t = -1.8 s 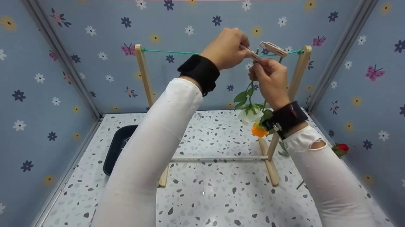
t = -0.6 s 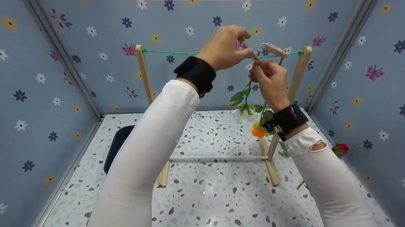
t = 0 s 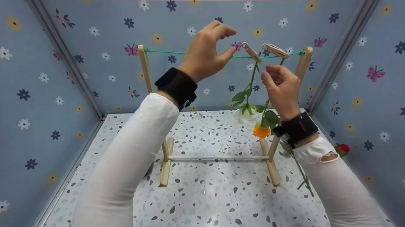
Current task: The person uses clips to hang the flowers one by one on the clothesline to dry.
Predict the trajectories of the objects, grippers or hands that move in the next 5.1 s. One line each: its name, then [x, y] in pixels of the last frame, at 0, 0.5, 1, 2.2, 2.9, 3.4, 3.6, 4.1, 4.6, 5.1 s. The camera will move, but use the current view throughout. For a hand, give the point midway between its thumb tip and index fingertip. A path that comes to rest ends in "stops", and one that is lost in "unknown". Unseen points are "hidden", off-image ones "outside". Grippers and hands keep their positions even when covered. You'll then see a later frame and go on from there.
pink clothespin: hidden hidden [142, 150] [142, 150] [142, 150] [141, 150] [135, 148] [142, 142] [174, 152] [219, 158]
left hand: [232, 40] [202, 84] [153, 112] [133, 142] [130, 150] [129, 146] [130, 146] [130, 140] [159, 151] [203, 162]
right hand: [260, 68] [268, 88] [263, 111] [248, 151] [242, 155] [240, 157] [239, 157] [236, 157] [229, 158] [218, 159]

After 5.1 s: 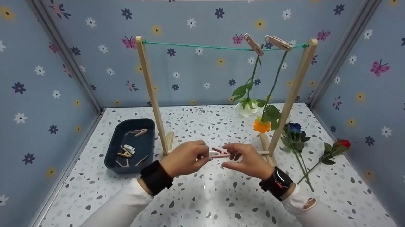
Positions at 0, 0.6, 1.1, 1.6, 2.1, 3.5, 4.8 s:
pink clothespin: [219, 153] [227, 160] [222, 155] [217, 154] stops
left hand: [203, 157] [218, 156] [214, 154] [208, 152] stops
right hand: [218, 154] [219, 157] [235, 155] [273, 144] [295, 157] [290, 147] [283, 142]

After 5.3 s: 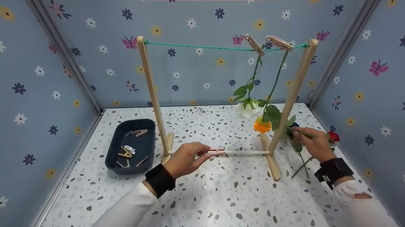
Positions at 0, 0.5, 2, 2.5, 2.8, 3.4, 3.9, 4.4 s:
pink clothespin: [215, 152] [212, 138] [211, 59] [215, 40] [218, 41] [222, 44] [224, 45] [225, 48]
white rose: [290, 128] [302, 120] [235, 118] [225, 107] [225, 104] stops
left hand: [206, 151] [201, 137] [198, 59] [204, 39] [208, 39] [213, 40] stops
right hand: [289, 128] [309, 109] [232, 96] [222, 88] [222, 84] [221, 79] stops

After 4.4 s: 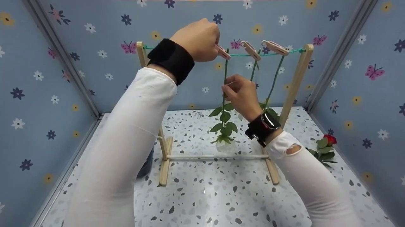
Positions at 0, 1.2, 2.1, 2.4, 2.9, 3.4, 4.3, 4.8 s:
left hand: [208, 47] [211, 47] [216, 42] [215, 39] [195, 52] [160, 95] [126, 147] [124, 155]
right hand: [219, 83] [218, 83] [219, 82] [223, 81] [237, 87] [257, 103] [255, 130] [254, 137]

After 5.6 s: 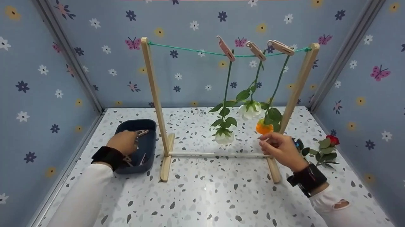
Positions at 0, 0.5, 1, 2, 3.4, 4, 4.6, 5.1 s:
white clothespin: [136, 146] [164, 145] [211, 154] [224, 155] [216, 153] [214, 153] [208, 145] [204, 127]
red rose: [324, 153] [324, 153] [324, 153] [324, 153] [323, 153] [325, 155] [336, 154] [302, 146]
left hand: [133, 140] [159, 142] [204, 151] [218, 154] [207, 153] [206, 153] [200, 145] [195, 126]
right hand: [255, 140] [238, 147] [215, 157] [220, 155] [307, 173] [303, 174] [297, 148] [280, 121]

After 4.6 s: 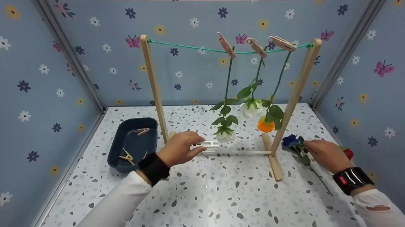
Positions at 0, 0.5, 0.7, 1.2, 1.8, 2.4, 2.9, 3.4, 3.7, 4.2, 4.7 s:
white clothespin: [209, 144] [205, 125] [201, 113] [193, 85] [190, 57] [199, 42] [203, 42] [203, 45] stops
red rose: [339, 151] [303, 143] [289, 142] [241, 128] [217, 117] [208, 107] [207, 104] stops
left hand: [201, 143] [196, 125] [192, 114] [183, 86] [179, 58] [190, 39] [195, 38] stops
right hand: [299, 145] [282, 119] [270, 114] [233, 101] [212, 88] [204, 77] [203, 74] stops

